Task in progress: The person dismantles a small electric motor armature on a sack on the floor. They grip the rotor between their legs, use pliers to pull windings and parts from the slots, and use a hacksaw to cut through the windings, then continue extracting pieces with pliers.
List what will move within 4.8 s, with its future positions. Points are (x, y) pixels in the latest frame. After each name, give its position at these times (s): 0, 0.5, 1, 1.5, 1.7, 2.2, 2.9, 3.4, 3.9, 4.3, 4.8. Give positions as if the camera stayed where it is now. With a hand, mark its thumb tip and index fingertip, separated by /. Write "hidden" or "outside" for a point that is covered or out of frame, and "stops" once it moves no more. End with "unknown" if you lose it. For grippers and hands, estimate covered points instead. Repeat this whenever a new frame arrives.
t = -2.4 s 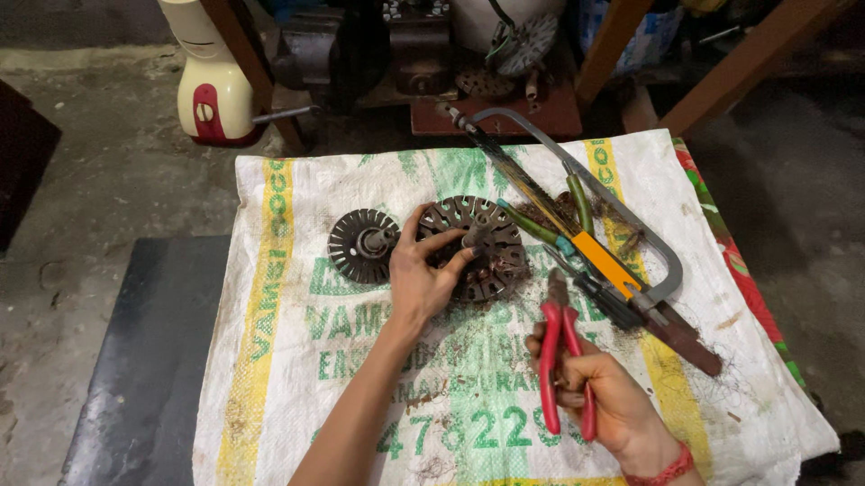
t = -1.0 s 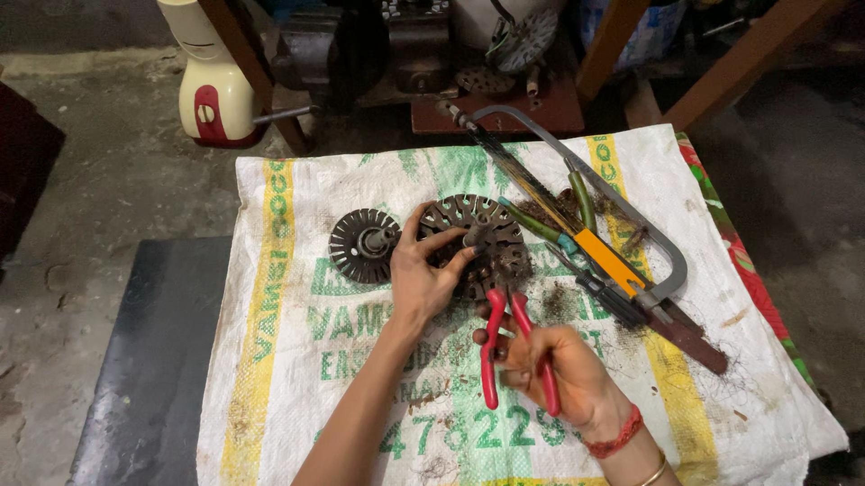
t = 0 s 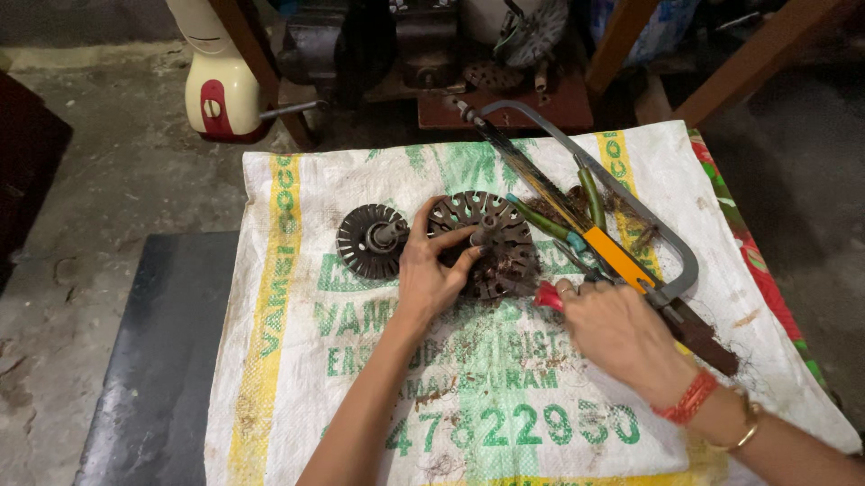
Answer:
red-handled pliers: (561, 302) (571, 294) (562, 311) (553, 302) (555, 280) (558, 275) (568, 271) (580, 310) (562, 334) (581, 332) (575, 316)
left hand: (481, 253)/(472, 230) (479, 253)/(475, 229) (487, 257)/(465, 201) (483, 252)/(459, 188) stops
right hand: (584, 305)/(581, 300) (595, 291)/(585, 291) (572, 336)/(564, 299) (579, 318)/(565, 288) (588, 276)/(555, 256) (589, 282)/(547, 260) (609, 267)/(571, 241) (609, 342)/(588, 324) (589, 374)/(563, 365) (605, 359)/(586, 347) (607, 340)/(596, 329)

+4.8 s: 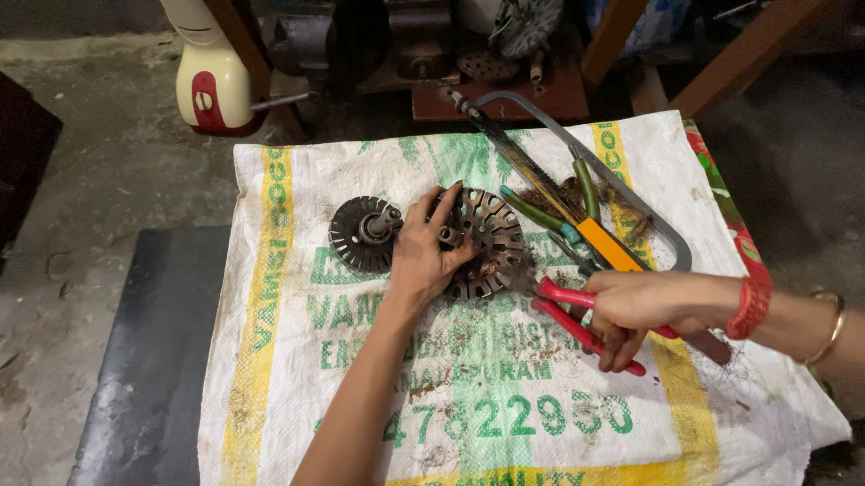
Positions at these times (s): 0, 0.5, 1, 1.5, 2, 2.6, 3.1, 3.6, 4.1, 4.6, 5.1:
red-handled pliers: (570, 308) (564, 289) (568, 277) (566, 270) (533, 216) (571, 289) (562, 283) (568, 322) (567, 315) (562, 309) (571, 329)
left hand: (479, 241)/(456, 184) (488, 244)/(459, 184) (491, 248)/(463, 184) (488, 245)/(461, 184) (491, 248)/(469, 187) (491, 249)/(464, 187) (492, 261)/(464, 189) (489, 247)/(461, 185) (489, 257)/(465, 190) (476, 244)/(462, 187) (481, 239)/(463, 186)
right hand: (602, 331)/(591, 321) (604, 314)/(595, 326) (569, 288)/(583, 303) (595, 274)/(598, 269) (541, 205)/(522, 188) (599, 295)/(596, 294) (577, 287)/(580, 273) (568, 333)/(589, 337) (576, 338)/(586, 342) (583, 323)/(560, 289) (585, 350)/(585, 355)

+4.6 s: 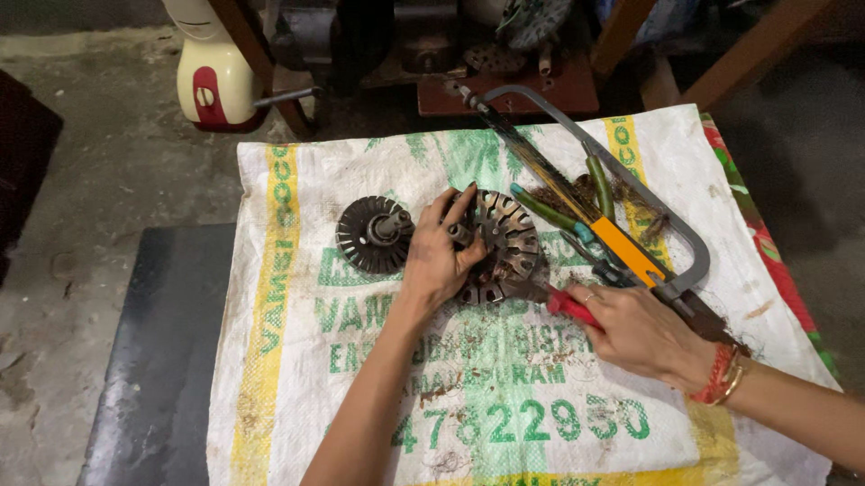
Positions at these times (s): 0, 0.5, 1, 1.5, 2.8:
red-handled pliers: (570, 306) (580, 327) (602, 361) (589, 302) (567, 272)
right hand: (591, 321)/(568, 287) (594, 348)/(594, 353) (606, 378)/(613, 392) (614, 312)/(626, 317) (569, 297)/(595, 293)

